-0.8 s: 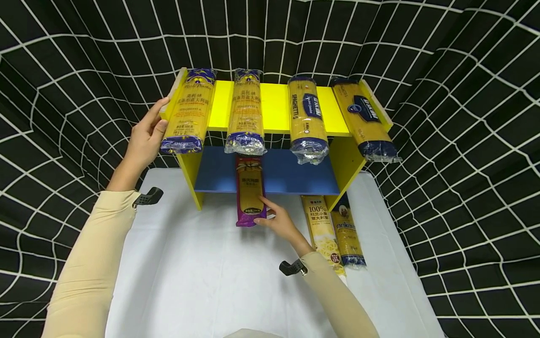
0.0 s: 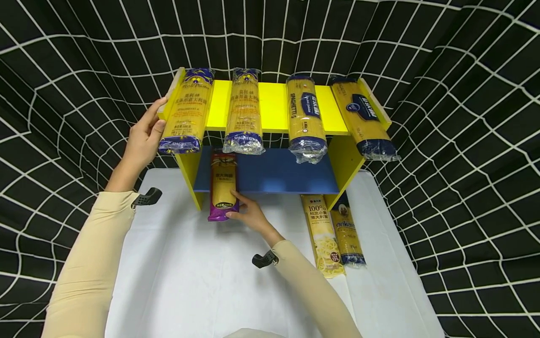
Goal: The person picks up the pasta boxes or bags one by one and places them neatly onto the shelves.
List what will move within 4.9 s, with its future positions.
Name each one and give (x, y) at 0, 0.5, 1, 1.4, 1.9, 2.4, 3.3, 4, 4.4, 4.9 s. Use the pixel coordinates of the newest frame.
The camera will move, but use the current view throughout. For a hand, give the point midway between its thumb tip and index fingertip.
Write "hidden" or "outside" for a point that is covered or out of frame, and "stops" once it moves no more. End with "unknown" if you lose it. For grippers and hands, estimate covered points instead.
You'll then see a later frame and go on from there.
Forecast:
purple-edged spaghetti bag: (224, 185) (211, 182) (207, 179) stops
right hand: (234, 202) (220, 201) (214, 200) (214, 200) (218, 204) (244, 203) (290, 208) (326, 229) stops

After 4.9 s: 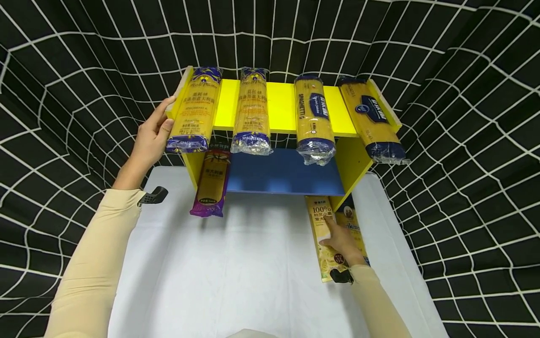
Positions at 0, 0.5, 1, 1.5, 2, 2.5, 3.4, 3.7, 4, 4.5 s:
pale yellow 100% pasta bag: (327, 236) (325, 236) (323, 236) (320, 238) (304, 240) (292, 243) (286, 242) (284, 239) (284, 228) (282, 210)
right hand: (327, 229) (327, 227) (328, 227) (324, 228) (309, 232) (296, 239) (292, 240) (291, 236) (291, 225) (290, 205)

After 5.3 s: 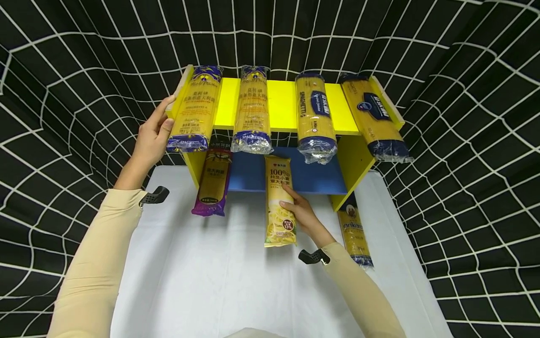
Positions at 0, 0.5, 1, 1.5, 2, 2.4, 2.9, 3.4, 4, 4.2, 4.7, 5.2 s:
pale yellow 100% pasta bag: (279, 200) (278, 195) (278, 195) (278, 195) (277, 192) (276, 190) (277, 190) (276, 187) (276, 180) stops
right hand: (287, 193) (287, 188) (286, 207) (285, 218) (283, 213) (287, 210) (279, 235) (274, 230) (276, 221) (293, 217) (356, 209) (360, 228)

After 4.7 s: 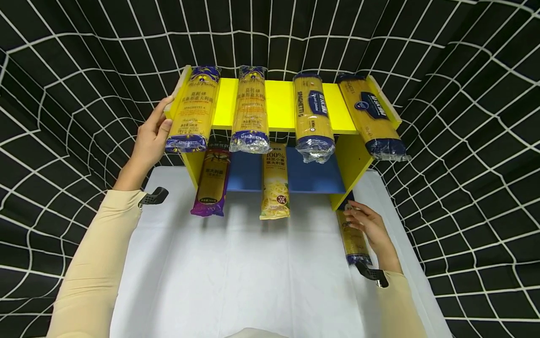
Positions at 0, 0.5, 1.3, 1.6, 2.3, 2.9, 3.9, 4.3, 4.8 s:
blue and yellow Ankara spaghetti bag: (350, 226) (351, 225) (348, 225) (349, 225) (375, 200) (411, 176) (428, 158) (392, 160) (340, 169)
right hand: (355, 208) (359, 227) (353, 223) (354, 223) (380, 201) (413, 184) (427, 177) (391, 180) (346, 190)

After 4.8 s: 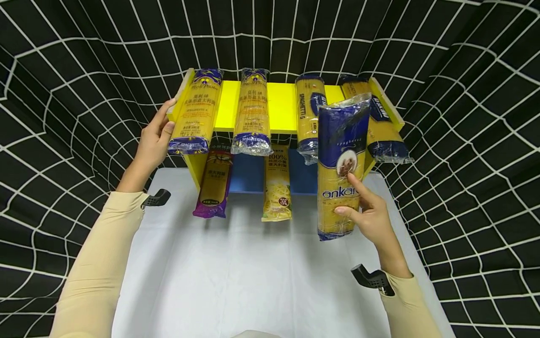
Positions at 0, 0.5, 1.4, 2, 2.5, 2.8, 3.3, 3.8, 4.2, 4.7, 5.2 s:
blue and yellow Ankara spaghetti bag: (342, 171) (308, 191) (288, 211) (298, 207) (314, 199) (324, 198) (335, 196) (337, 197) (336, 197) (336, 192) (336, 192)
right hand: (348, 192) (322, 208) (304, 224) (307, 216) (322, 206) (331, 202) (343, 200) (345, 202) (344, 202) (344, 196) (349, 198)

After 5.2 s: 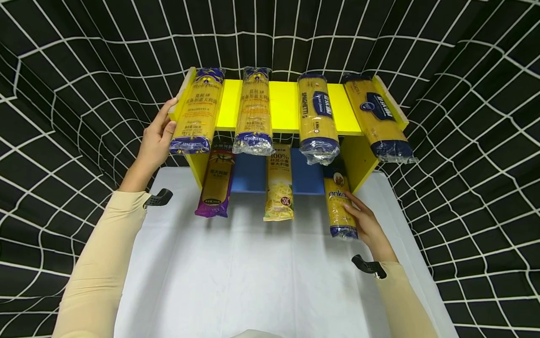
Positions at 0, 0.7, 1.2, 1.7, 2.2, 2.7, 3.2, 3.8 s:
blue and yellow Ankara spaghetti bag: (338, 192) (339, 193) (338, 192) (338, 190) (337, 186) (338, 187) (338, 186) (338, 181)
right hand: (351, 198) (360, 214) (353, 222) (354, 217) (354, 214) (327, 235) (322, 227) (326, 216)

